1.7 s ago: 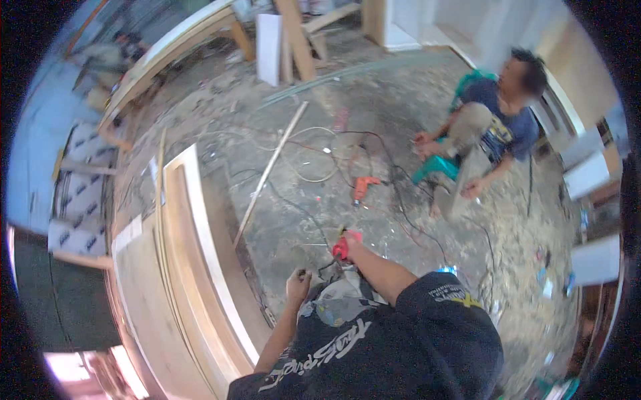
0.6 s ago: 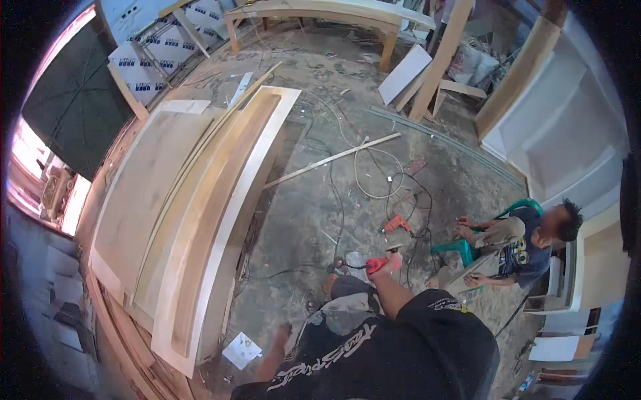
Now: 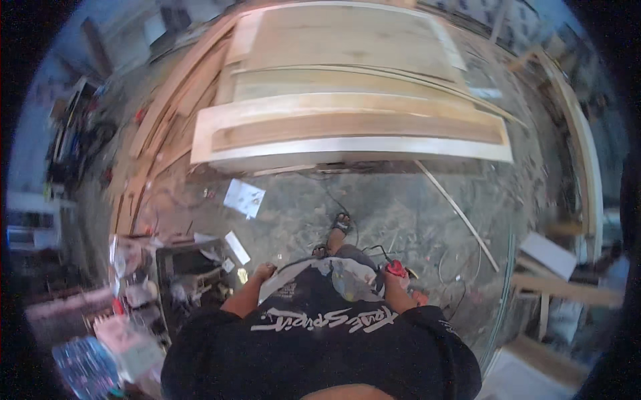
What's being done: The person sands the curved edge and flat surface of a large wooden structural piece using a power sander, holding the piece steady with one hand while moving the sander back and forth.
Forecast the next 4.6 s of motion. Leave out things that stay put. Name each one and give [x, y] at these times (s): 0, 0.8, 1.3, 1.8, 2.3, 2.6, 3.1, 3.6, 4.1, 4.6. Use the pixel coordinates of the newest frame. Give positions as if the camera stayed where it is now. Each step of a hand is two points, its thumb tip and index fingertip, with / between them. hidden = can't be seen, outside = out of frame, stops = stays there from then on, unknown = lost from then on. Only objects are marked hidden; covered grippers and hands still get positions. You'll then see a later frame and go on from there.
red and grey corded disc sander: [397, 270] [363, 178] [329, 174] [289, 147] [250, 143] [236, 145] [219, 151] [229, 149] [239, 149] [214, 150]
left hand: [277, 263]/[273, 261] [279, 220]/[277, 217] [223, 244]/[225, 249] [214, 196]/[213, 198] [191, 195]/[191, 198] [206, 165]/[212, 169] [228, 153]/[225, 156] [235, 151]/[232, 154] [244, 148]/[242, 151] [223, 149]/[222, 152]
right hand: [412, 268]/[405, 271] [364, 165]/[359, 168] [333, 158]/[331, 161] [283, 141]/[284, 147] [242, 147]/[246, 150] [227, 157]/[240, 154] [222, 159]/[228, 155] [231, 160]/[237, 156] [239, 159]/[245, 156] [218, 159]/[224, 157]

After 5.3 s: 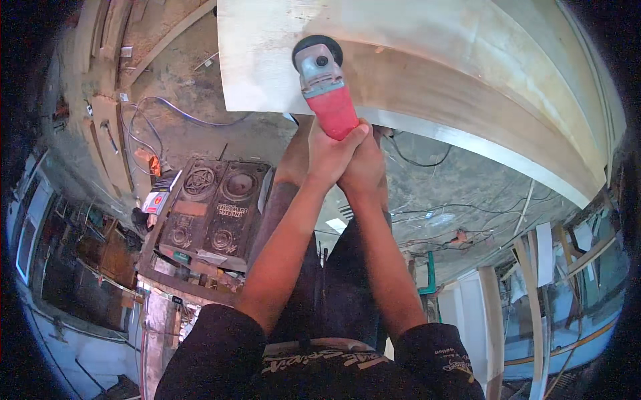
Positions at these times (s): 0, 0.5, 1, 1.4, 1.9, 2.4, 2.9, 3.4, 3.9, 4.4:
red and grey corded disc sander: [330, 101] [334, 117] [332, 129] [353, 119] [388, 109] [354, 99] [365, 96] [394, 135] [365, 109] [371, 113]
left hand: [366, 129]/[351, 120] [368, 141]/[355, 131] [365, 151]/[346, 139] [384, 146]/[364, 129] [413, 144]/[391, 126] [388, 129]/[371, 118] [398, 130]/[375, 112] [375, 191]/[366, 150] [301, 48]/[302, 52] [301, 52]/[297, 63]
right hand: [339, 134]/[356, 119] [339, 149]/[357, 132] [342, 159]/[358, 143] [356, 151]/[370, 136] [386, 141]/[398, 131] [360, 135]/[374, 122] [365, 138]/[387, 117] [365, 144]/[378, 127] [346, 117]/[365, 105] [355, 122]/[371, 111]

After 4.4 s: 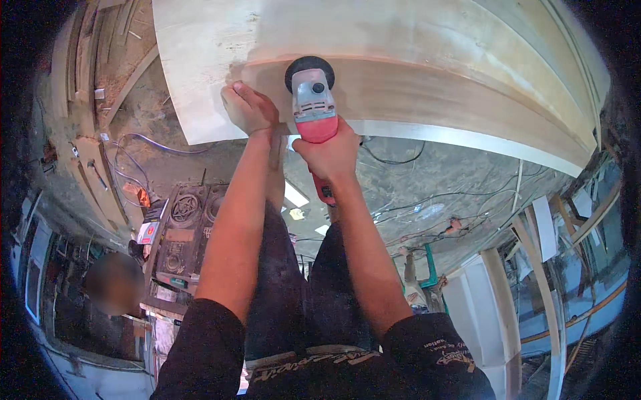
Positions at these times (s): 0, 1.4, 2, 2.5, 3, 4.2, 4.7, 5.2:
red and grey corded disc sander: [317, 124] [354, 135] [303, 122] [360, 122] [411, 127] [331, 120] [313, 117] [354, 116]
left hand: [241, 78]/[242, 87] [231, 81]/[237, 84] [224, 88]/[244, 88] [279, 71]/[242, 83] [267, 70]/[230, 81] [305, 152]/[325, 144] [327, 149]/[311, 137] [342, 140]/[342, 144]
right hand: [300, 137]/[317, 122] [340, 144]/[354, 135] [296, 139]/[314, 126] [339, 132]/[354, 120] [391, 135]/[401, 130] [310, 137]/[329, 125] [296, 131]/[316, 120] [338, 125]/[352, 121]

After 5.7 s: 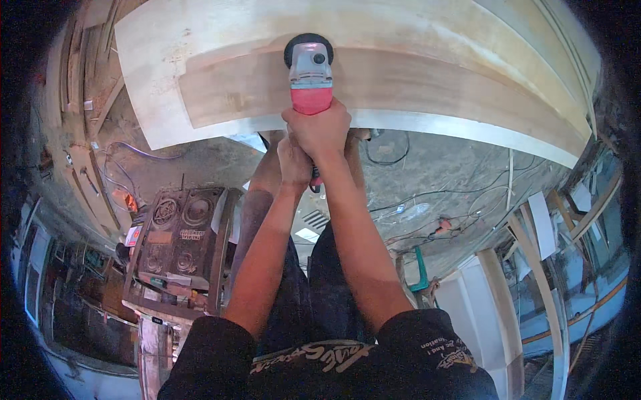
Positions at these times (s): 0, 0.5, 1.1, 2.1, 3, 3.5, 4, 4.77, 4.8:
red and grey corded disc sander: [311, 97] [334, 99] [369, 106] [412, 112] [446, 112] [459, 115] [468, 113] [384, 99] [391, 98]
left hand: [306, 127]/[311, 133] [317, 127]/[334, 137] [355, 127]/[361, 142] [403, 132]/[398, 146] [430, 127]/[430, 149] [442, 132]/[439, 147] [446, 133]/[441, 142] [389, 127]/[382, 124] [390, 126]/[385, 124]
right hand: [290, 107]/[309, 103] [312, 110]/[331, 106] [352, 113]/[367, 111] [396, 115]/[407, 114] [436, 118]/[441, 119] [451, 121]/[454, 124] [462, 120]/[464, 123] [386, 114]/[394, 106] [390, 112]/[399, 105]

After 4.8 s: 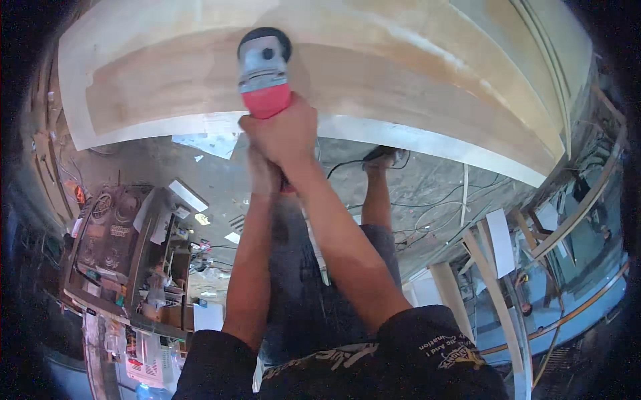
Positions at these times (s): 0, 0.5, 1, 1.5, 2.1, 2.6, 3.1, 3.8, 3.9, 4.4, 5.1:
red and grey corded disc sander: [266, 97] [367, 107] [417, 124] [435, 123] [370, 108] [394, 113] [425, 125] [457, 133] [462, 135] [475, 141] [479, 142]
left hand: [259, 131]/[271, 128] [340, 131]/[354, 147] [392, 142]/[389, 157] [413, 140]/[409, 156] [348, 134]/[361, 131] [367, 134]/[377, 134] [409, 146]/[406, 147] [437, 146]/[435, 157] [442, 149]/[440, 157] [457, 151]/[453, 166] [461, 154]/[455, 167]
right hand: [252, 114]/[273, 105] [354, 120]/[365, 116] [407, 131]/[410, 132] [428, 130]/[431, 128] [376, 130]/[385, 123] [398, 129]/[405, 126] [422, 134]/[426, 132] [453, 140]/[456, 138] [457, 141]/[459, 140] [469, 144]/[469, 147] [476, 148]/[477, 149]

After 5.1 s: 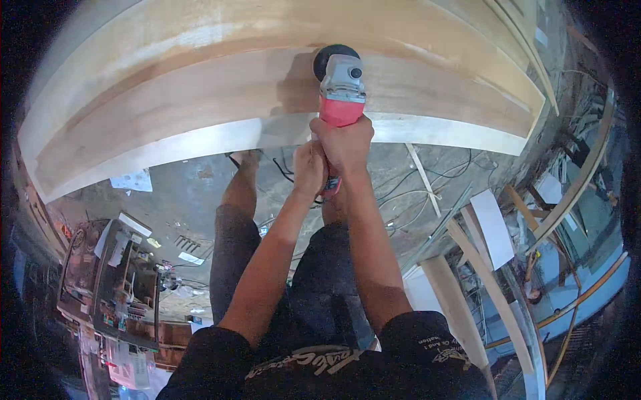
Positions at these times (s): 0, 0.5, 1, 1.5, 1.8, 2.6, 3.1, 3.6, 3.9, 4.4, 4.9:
red and grey corded disc sander: [340, 108] [362, 110] [383, 111] [401, 114] [415, 114] [431, 113] [447, 114] [445, 107] [455, 114] [466, 117] [470, 118]
left hand: [315, 134]/[327, 153] [334, 135]/[344, 151] [361, 133]/[366, 151] [376, 133]/[375, 151] [392, 131]/[390, 146] [410, 131]/[409, 145] [429, 128]/[428, 144] [428, 125]/[423, 132] [443, 129]/[438, 141] [455, 131]/[449, 142] [456, 132]/[453, 143]
right hand: [319, 118]/[333, 119] [342, 118]/[354, 119] [365, 118]/[374, 120] [388, 120]/[395, 123] [402, 119]/[407, 122] [421, 119]/[426, 122] [437, 119]/[439, 122] [436, 113]/[439, 116] [449, 121]/[450, 122] [460, 123]/[460, 122] [465, 124]/[466, 125]

